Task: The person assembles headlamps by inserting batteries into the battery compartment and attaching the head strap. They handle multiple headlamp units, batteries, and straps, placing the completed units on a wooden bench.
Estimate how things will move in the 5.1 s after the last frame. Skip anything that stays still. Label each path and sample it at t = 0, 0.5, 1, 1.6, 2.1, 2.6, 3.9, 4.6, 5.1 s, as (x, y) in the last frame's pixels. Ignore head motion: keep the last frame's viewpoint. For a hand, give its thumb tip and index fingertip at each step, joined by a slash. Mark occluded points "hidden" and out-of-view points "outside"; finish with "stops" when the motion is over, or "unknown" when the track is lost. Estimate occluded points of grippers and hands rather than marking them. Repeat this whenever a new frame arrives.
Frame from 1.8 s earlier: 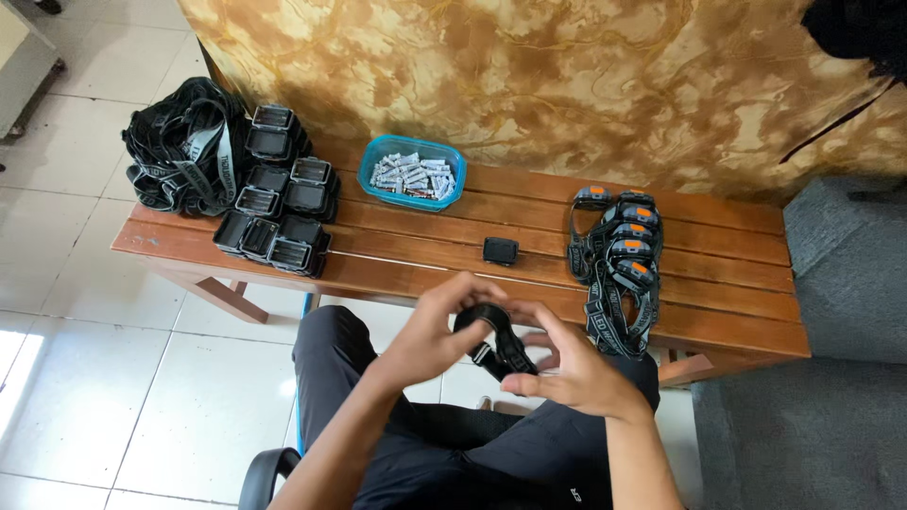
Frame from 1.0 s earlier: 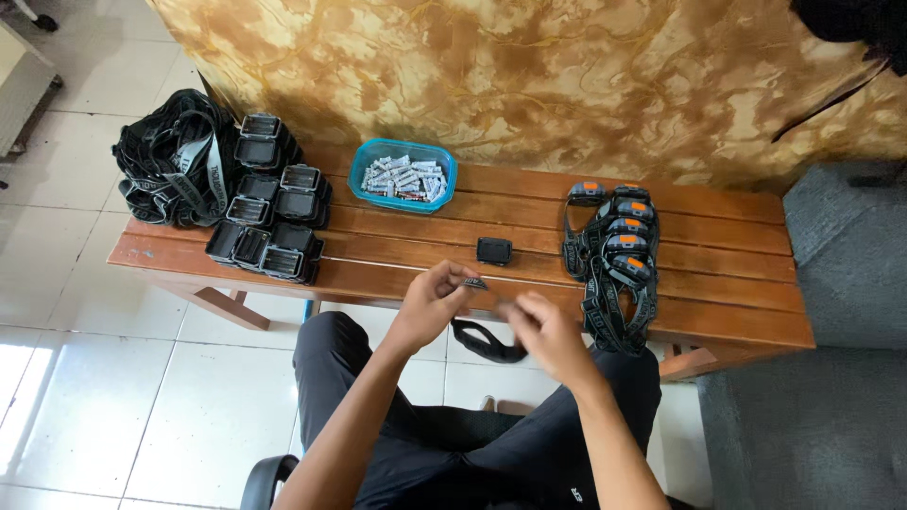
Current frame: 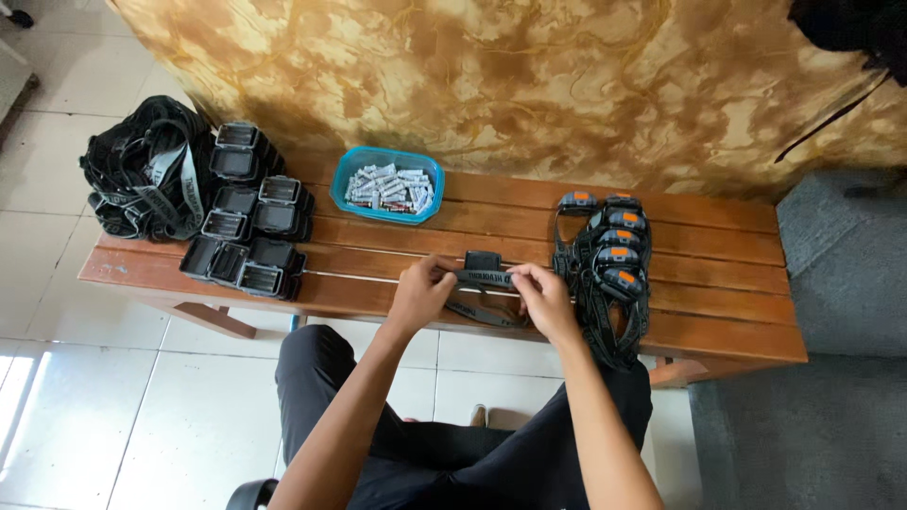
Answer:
black headlamp body with orange button: (482, 262) (482, 274) (467, 266) stops
left hand: (454, 276)/(457, 269) (492, 281)/(493, 265) (483, 271)/(481, 242) (477, 278)/(472, 247) (480, 284)/(476, 252) (483, 282)/(479, 252) (482, 286)/(473, 252) (478, 266)/(475, 259) (486, 282)/(477, 263)
right hand: (514, 279)/(506, 273) (508, 283)/(504, 276) (489, 269)/(489, 269) (490, 280)/(490, 284) (487, 279)/(485, 279) (487, 279)/(485, 284) (487, 278)/(487, 290) (491, 270)/(486, 279) (486, 278)/(486, 283)

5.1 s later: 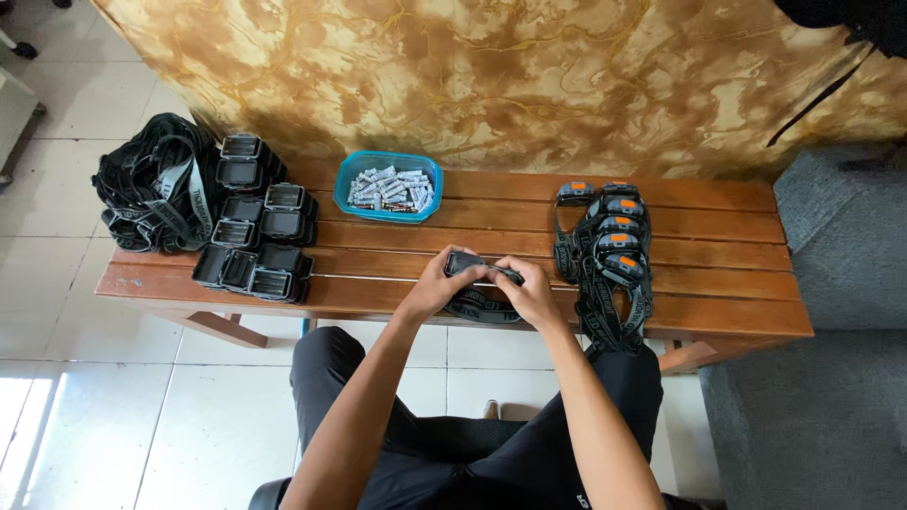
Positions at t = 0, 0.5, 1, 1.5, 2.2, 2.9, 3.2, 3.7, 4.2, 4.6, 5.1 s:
black and grey head strap: (482, 297) (479, 295) (479, 296) (481, 297) (483, 303) (483, 307) (481, 307) (481, 308) (480, 308) (474, 296) (457, 272)
black headlamp body with orange button: (465, 264) (462, 263) (460, 261) (475, 263) (498, 259) (504, 268) (505, 268) (502, 273) (501, 273) (503, 261) (516, 262)
left hand: (488, 275)/(478, 258) (485, 257)/(478, 266) (477, 256)/(473, 256) (472, 259)/(477, 242) (477, 264)/(478, 261) (483, 271)/(483, 269) (482, 271)/(482, 268) (479, 261)/(478, 262) (478, 263)/(475, 261) (469, 262)/(468, 249) (421, 274)/(429, 255)
right hand: (487, 271)/(487, 277) (490, 265)/(486, 267) (486, 270)/(485, 272) (476, 275)/(477, 250) (502, 268)/(507, 245) (490, 272)/(488, 251) (487, 280)/(490, 254) (486, 266)/(483, 261) (488, 260)/(484, 267) (493, 271)/(494, 245) (502, 267)/(513, 245)

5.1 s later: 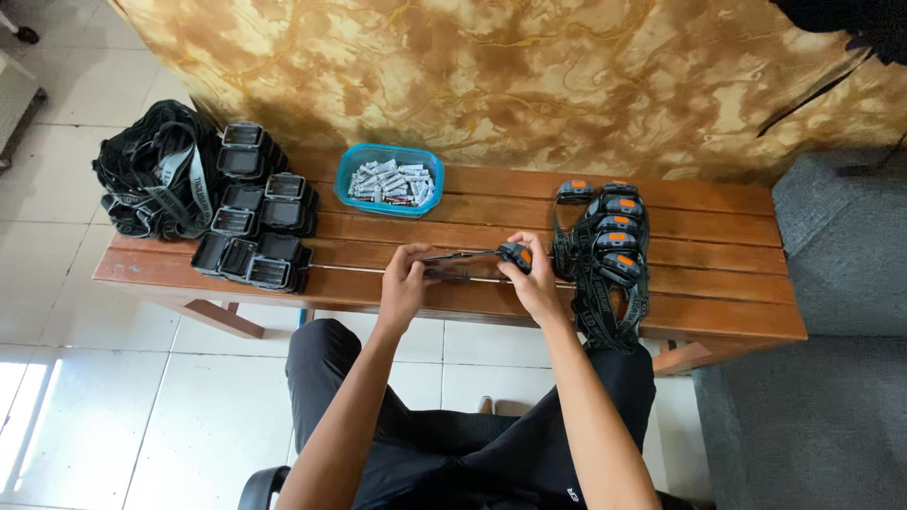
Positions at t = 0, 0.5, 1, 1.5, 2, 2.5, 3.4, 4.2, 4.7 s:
black and grey head strap: (456, 265) (446, 266) (472, 302) (494, 303) (481, 324) (475, 330) (455, 326) (477, 263) (499, 244)
black headlamp body with orange button: (514, 256) (510, 263) (495, 318) (489, 331) (474, 353) (452, 350) (431, 357) (487, 287) (511, 289)
left hand: (420, 265)/(429, 247) (415, 257)/(406, 244) (456, 274)/(450, 246) (459, 334)/(457, 313) (450, 350)/(446, 285) (443, 349)/(445, 309) (462, 345)/(466, 303) (452, 266)/(456, 241) (477, 231)/(497, 241)
right hand: (501, 261)/(512, 240) (488, 275)/(493, 251) (479, 307)/(483, 293) (525, 298)/(533, 291) (524, 325)/(512, 320) (518, 336)/(520, 296) (494, 310)/(489, 316) (498, 283)/(497, 259) (517, 230)/(503, 226)

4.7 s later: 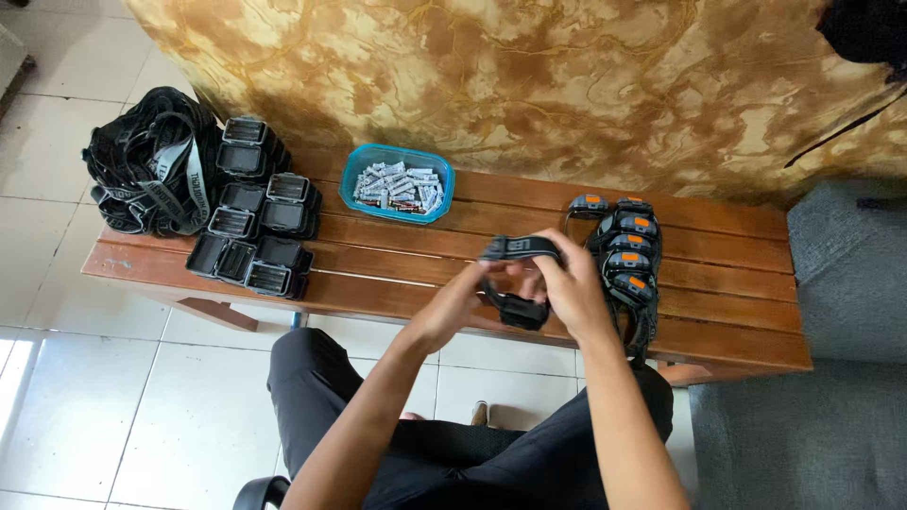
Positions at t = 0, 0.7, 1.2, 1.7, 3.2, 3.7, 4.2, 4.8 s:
black and grey head strap: (513, 264) (507, 293) (511, 311) (523, 332) (581, 262) (579, 263) (586, 256) (574, 255)
black headlamp body with orange button: (523, 312) (461, 287) (511, 297) (520, 295) (590, 216) stops
left hand: (492, 252)/(510, 259) (475, 273)/(474, 276) (515, 323)/(502, 283) (518, 311)/(507, 272) (577, 233)/(571, 220) (581, 244)/(569, 228) (604, 262)/(576, 209) (578, 291)/(560, 248)
right hand: (533, 250)/(518, 245) (530, 311)/(539, 301) (508, 307)/(518, 273) (531, 313)/(537, 290) (601, 230)/(611, 218) (600, 239)/(613, 222) (635, 259)/(660, 243) (637, 309)/(662, 279)

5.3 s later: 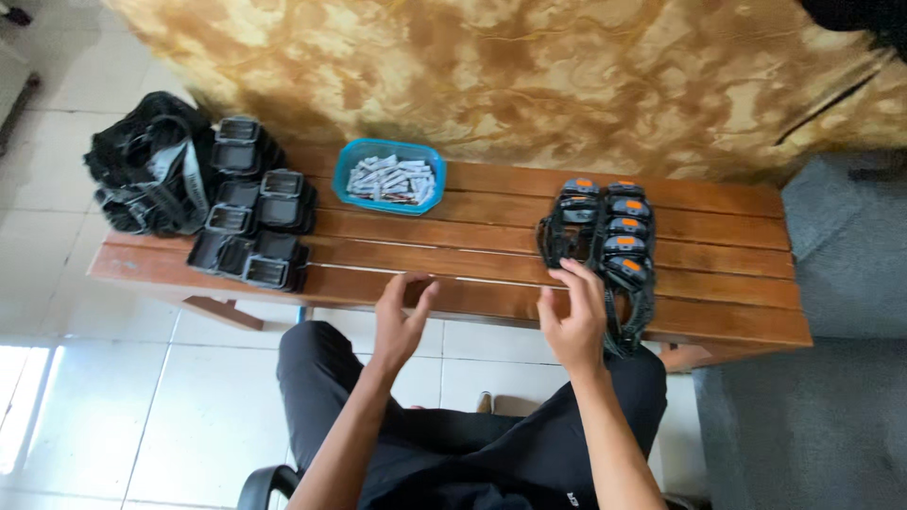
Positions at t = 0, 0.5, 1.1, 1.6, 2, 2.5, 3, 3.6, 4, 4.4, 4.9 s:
black headlamp body with open battery lid: (234, 207) (234, 207) (225, 211) (188, 201) (389, 228) (475, 249) (481, 246) (483, 260) stops
left hand: (439, 288)/(430, 275) (404, 307)/(394, 292) (227, 225)/(190, 217) (240, 213)/(197, 199) (407, 242)/(368, 227) (473, 266)/(461, 222) (451, 245)/(461, 231) (473, 275)/(467, 267) (438, 254)/(436, 253) (440, 250)/(433, 248) (449, 250)/(433, 247)
right hand: (547, 287)/(550, 272) (552, 278)/(574, 254) (496, 295)/(504, 278) (495, 293)/(503, 278) (499, 280)/(506, 274) (494, 255)/(501, 235) (499, 254)/(498, 243) (497, 240)/(493, 233) (488, 239)/(486, 228) (504, 222)/(500, 218) (415, 173)/(416, 167)

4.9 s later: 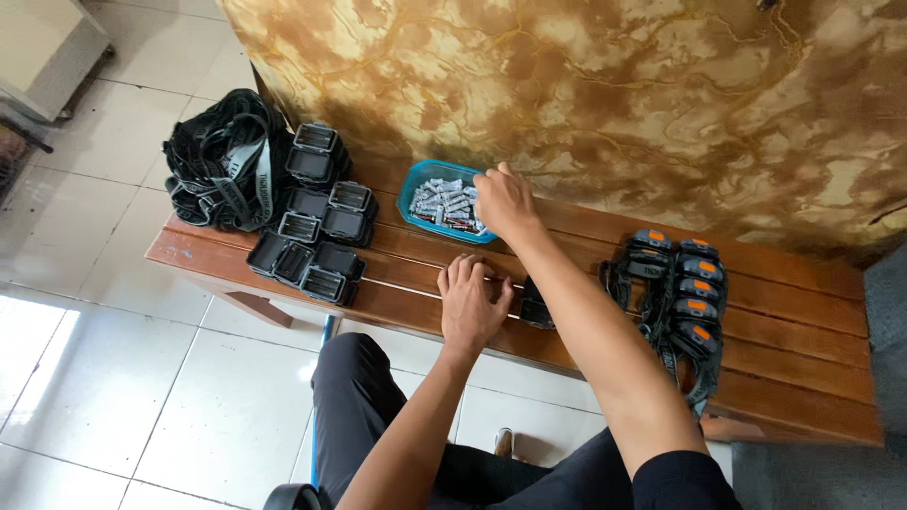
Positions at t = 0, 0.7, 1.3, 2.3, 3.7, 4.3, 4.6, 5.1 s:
small white battery: hidden (581, 248) (592, 297) (582, 312) (544, 286) (540, 299) stops
left hand: (508, 285)/(491, 279) (512, 285)/(495, 280) (558, 338)/(525, 292) (529, 323)/(527, 273) (529, 314)/(523, 262) (526, 319)/(526, 281) stops
right hand: (480, 198)/(481, 192) (575, 259)/(580, 239) (585, 304)/(594, 290) (579, 313)/(585, 300) (548, 284)/(554, 274) (541, 298)/(542, 289) (536, 299)/(536, 288) (538, 301)/(534, 285)

